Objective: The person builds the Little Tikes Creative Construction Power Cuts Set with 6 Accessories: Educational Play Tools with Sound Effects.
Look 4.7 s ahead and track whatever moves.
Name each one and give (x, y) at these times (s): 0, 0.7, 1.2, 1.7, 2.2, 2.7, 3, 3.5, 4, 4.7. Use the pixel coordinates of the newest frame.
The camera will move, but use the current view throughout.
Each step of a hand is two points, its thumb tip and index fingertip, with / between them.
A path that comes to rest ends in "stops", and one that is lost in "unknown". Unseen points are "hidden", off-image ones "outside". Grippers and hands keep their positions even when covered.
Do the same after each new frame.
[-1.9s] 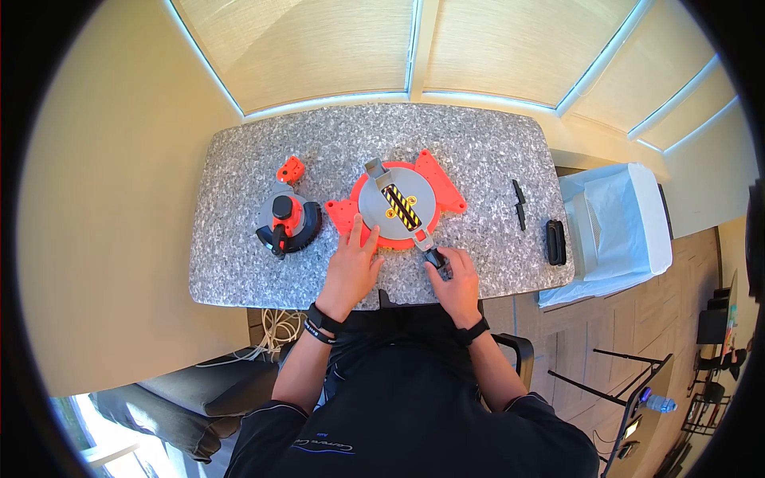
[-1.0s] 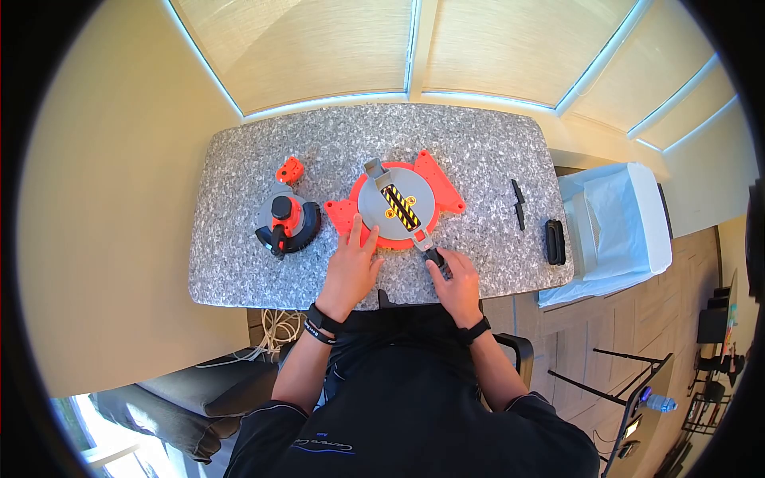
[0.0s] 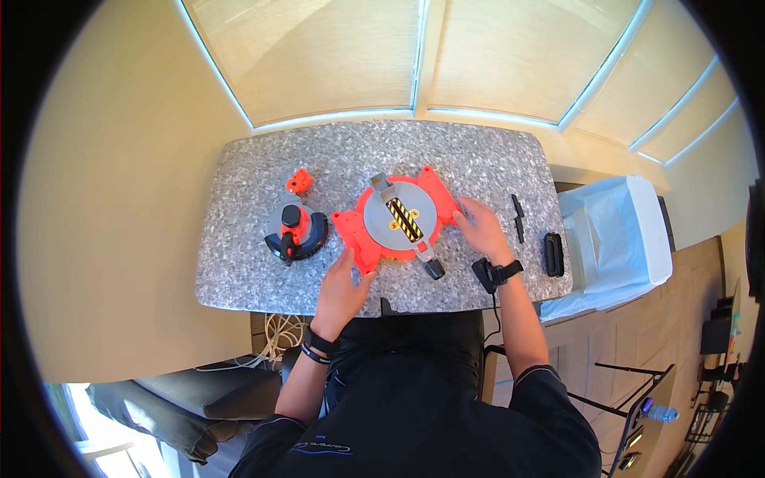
black plastic fence piece: (519, 229) (519, 229) (519, 229) (519, 229) (519, 229) (520, 226) (519, 226) (522, 227) (501, 211) (449, 203)
left hand: (371, 273)/(351, 244) (366, 262)/(355, 239) (355, 251)/(348, 228) (356, 248)/(348, 224) (359, 250)/(347, 223) (364, 262)/(356, 232) (372, 264)/(367, 235) (372, 265)/(368, 234) (371, 267)/(367, 238) (369, 269)/(366, 241)
right hand: (455, 212)/(460, 197) (455, 231)/(465, 217) (450, 240)/(463, 228) (451, 240)/(464, 228) (452, 239)/(464, 229) (511, 225)/(521, 218) (514, 230)/(525, 216) (521, 231)/(526, 215) (499, 212)/(502, 203) (462, 203)/(456, 194)

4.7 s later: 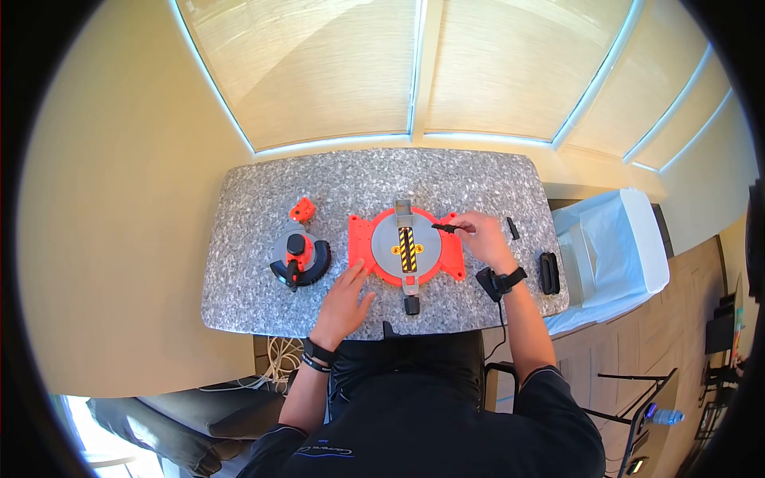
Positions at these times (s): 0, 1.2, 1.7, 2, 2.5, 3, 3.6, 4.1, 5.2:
right hand: (458, 228)/(452, 219) (451, 233)/(445, 227) (451, 233)/(446, 228) (451, 233)/(447, 228) (450, 234)/(446, 229) (449, 236)/(447, 227) (504, 224)/(509, 215) (510, 233)/(515, 223) (518, 230)/(516, 219)

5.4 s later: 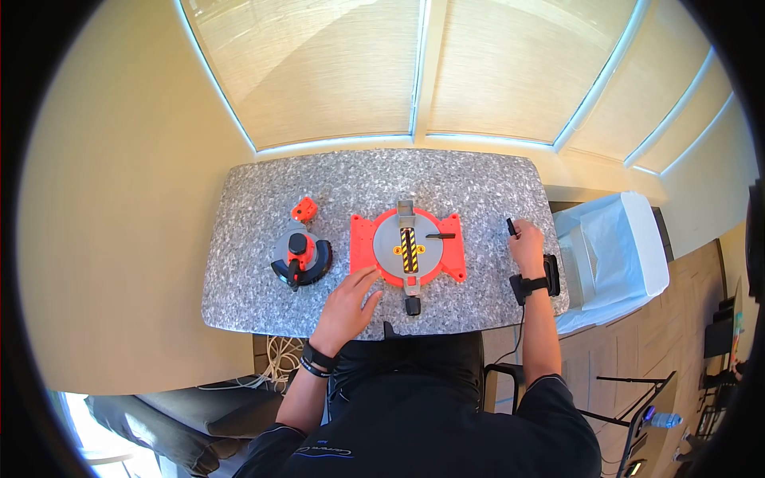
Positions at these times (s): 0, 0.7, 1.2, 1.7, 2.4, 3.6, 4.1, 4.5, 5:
black plastic fence piece: (512, 228) (433, 262) (406, 269) (376, 233) (377, 235) stops
left hand: (379, 291)/(378, 270) (402, 286)/(403, 262) (396, 272)/(397, 264) (362, 235)/(368, 228) (364, 234)/(369, 229) (365, 234)/(369, 230) (365, 234)/(369, 231) (370, 244)/(372, 231) (373, 262)/(368, 237)
right hand: (515, 232)/(513, 223) (435, 267)/(435, 254) (410, 274)/(408, 258) (435, 266)/(436, 249) (440, 268)/(440, 256) stops

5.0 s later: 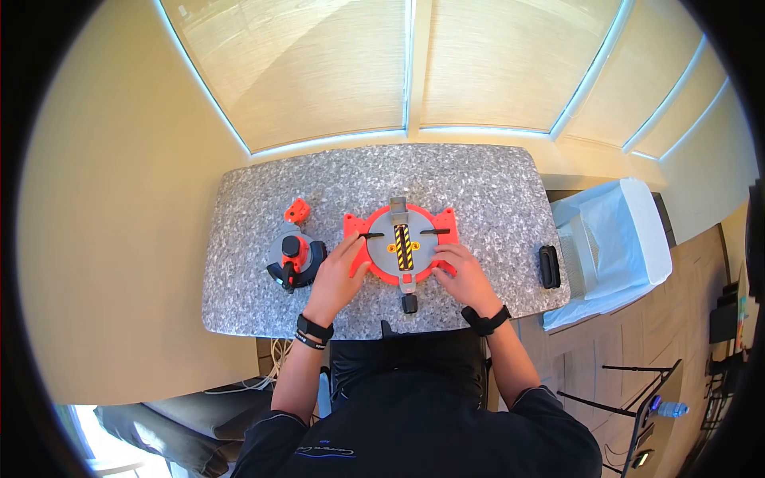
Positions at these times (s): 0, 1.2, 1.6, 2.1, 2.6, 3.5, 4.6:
red, gray and black toy saw head: (295, 252) (295, 252) (295, 252) (295, 251) (297, 252) (347, 263) (387, 255)
left hand: (366, 261)/(361, 236) (268, 254)/(261, 248) (275, 252)/(265, 245) (277, 252)/(267, 244) (276, 248)/(268, 241) (328, 258)/(320, 236) (343, 251)/(340, 218)
right hand: (436, 267)/(435, 258) (438, 267)/(437, 257) (438, 267)/(437, 257) (439, 267)/(438, 257) (439, 268)/(438, 257) (419, 252)/(413, 224) (414, 227)/(408, 203)

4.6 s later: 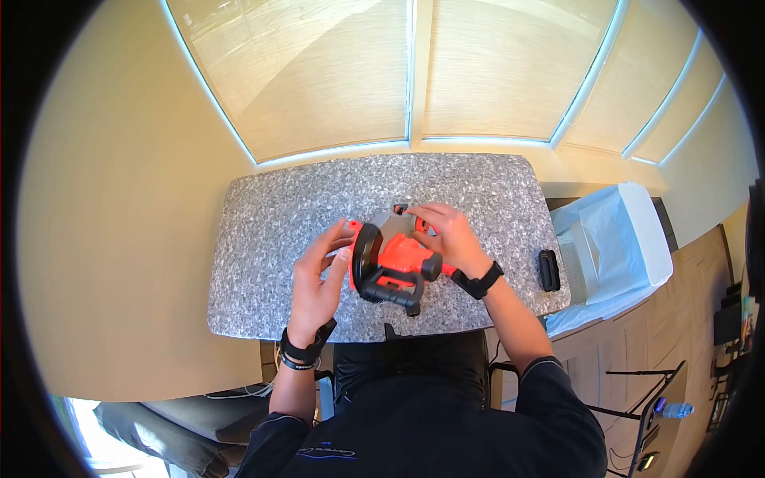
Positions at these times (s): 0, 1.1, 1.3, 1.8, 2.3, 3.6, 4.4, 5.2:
red, gray and black toy saw head: (391, 257) (427, 191) (422, 197) (417, 207) (424, 211) (421, 220) stops
left hand: (349, 250)/(346, 220) (382, 289)/(383, 265) (382, 290)/(383, 267) unknown
right hand: (416, 230)/(410, 208) (412, 206)/(408, 201) (408, 202)/(403, 198) (402, 199)/(396, 195) (407, 206)/(401, 197) (404, 222)/(399, 205) (435, 214)/(433, 187) (453, 223)/(452, 213)

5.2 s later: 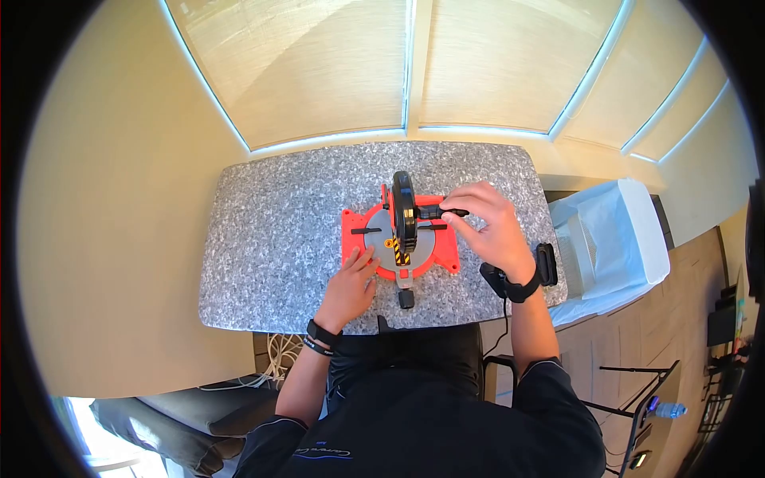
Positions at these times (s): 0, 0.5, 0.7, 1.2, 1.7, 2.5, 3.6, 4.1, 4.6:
red, gray and black toy saw head: (411, 213) (413, 222) (414, 227) (414, 236) (414, 237) (411, 234) (411, 222) (412, 235) (413, 239)
right hand: (448, 215)/(448, 204) (447, 237)/(448, 226) (445, 252)/(447, 241) (442, 274)/(444, 267) (440, 277)/(444, 271) (442, 265)/(444, 258) (445, 232)/(448, 222) (442, 267)/(444, 260) (439, 277)/(441, 270)

